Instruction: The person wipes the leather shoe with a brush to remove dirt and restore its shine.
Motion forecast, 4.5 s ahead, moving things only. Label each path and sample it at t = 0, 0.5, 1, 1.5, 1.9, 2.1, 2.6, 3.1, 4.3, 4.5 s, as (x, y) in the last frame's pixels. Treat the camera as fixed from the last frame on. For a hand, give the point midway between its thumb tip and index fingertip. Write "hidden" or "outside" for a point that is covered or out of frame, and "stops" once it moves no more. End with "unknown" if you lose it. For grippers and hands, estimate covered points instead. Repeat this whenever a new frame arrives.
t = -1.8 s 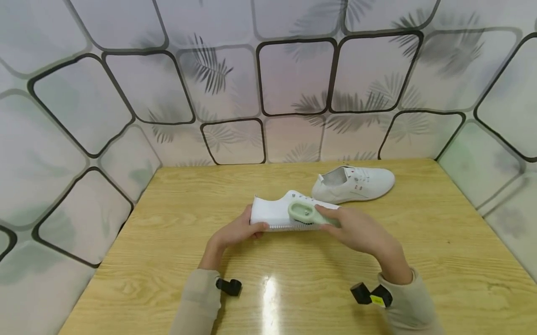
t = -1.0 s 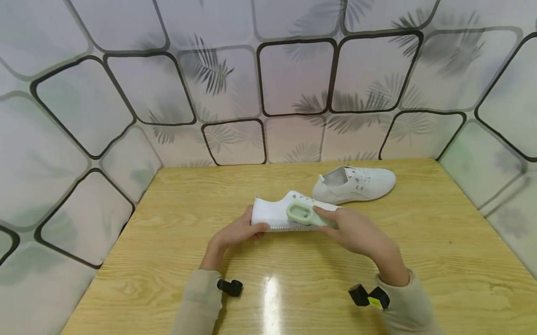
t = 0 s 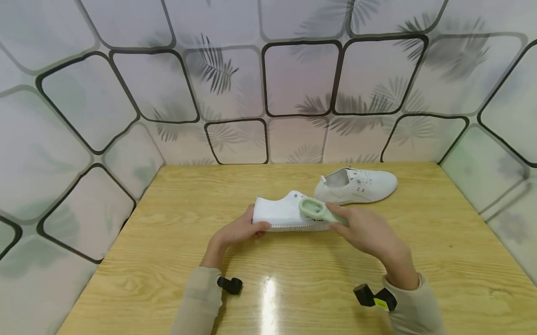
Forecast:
light green shoe brush: (322, 212) (322, 210) (319, 210) (315, 215) (321, 210) (322, 217) (325, 213) (330, 212) (338, 211) (331, 208)
right hand: (324, 214) (325, 213) (324, 214) (321, 216) (326, 214) (326, 218) (328, 215) (333, 214) (341, 213) (340, 209)

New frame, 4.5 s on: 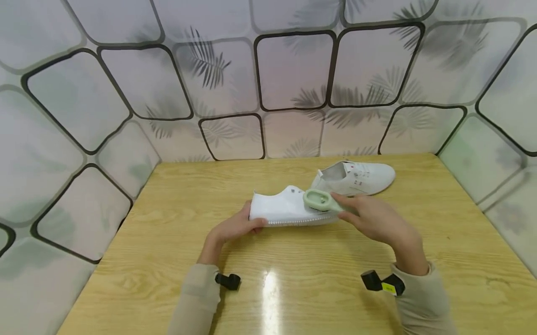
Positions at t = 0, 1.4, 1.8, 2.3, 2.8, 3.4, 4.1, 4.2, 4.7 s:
light green shoe brush: (327, 203) (330, 208) (332, 205) (337, 206) (342, 209) (349, 202) (340, 205) (346, 206) (347, 204)
right hand: (335, 204) (339, 204) (342, 203) (347, 203) (352, 205) stops

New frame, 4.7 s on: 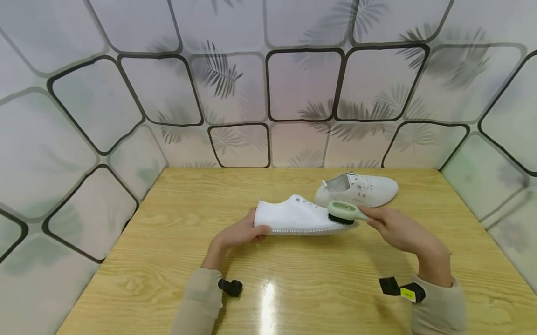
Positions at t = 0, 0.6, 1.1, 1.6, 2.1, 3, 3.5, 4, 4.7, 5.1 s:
white leather shoe: (301, 218) (301, 217) (302, 218) (301, 219) (300, 224) (299, 228) stops
light green shoe brush: (352, 213) (344, 209) (342, 215) (347, 213) (349, 224) (351, 225) (354, 231) (355, 235) (349, 230) (349, 228)
right hand: (358, 213) (353, 210) (353, 213) (354, 213) (356, 225) (357, 229) (356, 237) (357, 244) (354, 237) (355, 235)

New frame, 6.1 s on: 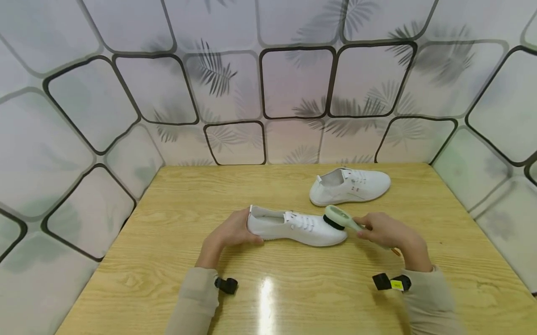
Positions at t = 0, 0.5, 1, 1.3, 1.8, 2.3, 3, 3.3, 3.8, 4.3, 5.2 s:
light green shoe brush: (347, 221) (346, 218) (341, 219) (344, 213) (333, 215) (336, 217) (336, 211) (336, 215) (335, 215) (333, 213) (322, 214)
right hand: (352, 229) (352, 225) (348, 224) (349, 227) (340, 226) (341, 229) (342, 226) (340, 226) (341, 225) (338, 218) (329, 218)

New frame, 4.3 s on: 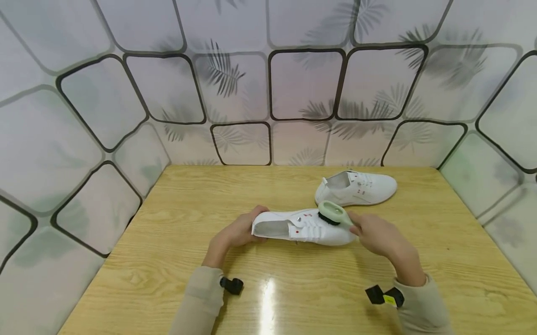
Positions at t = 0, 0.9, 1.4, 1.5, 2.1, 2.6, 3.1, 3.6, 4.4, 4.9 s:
light green shoe brush: (339, 216) (328, 216) (326, 217) (334, 215) (325, 212) (315, 213) (311, 216) (306, 215) (301, 213) (301, 215)
right hand: (344, 221) (335, 221) (333, 219) (337, 219) (333, 215) (325, 216) (321, 216) (317, 214) (312, 211) (308, 213)

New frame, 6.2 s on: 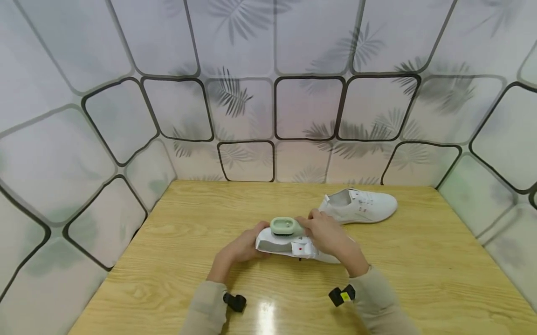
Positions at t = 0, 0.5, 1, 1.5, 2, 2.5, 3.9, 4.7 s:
light green shoe brush: (292, 227) (284, 227) (282, 227) (282, 228) (292, 234) (315, 230) (332, 230) (350, 240)
right hand: (299, 225) (292, 226) (290, 226) (292, 226) (302, 229) (323, 228) (339, 232) (353, 247)

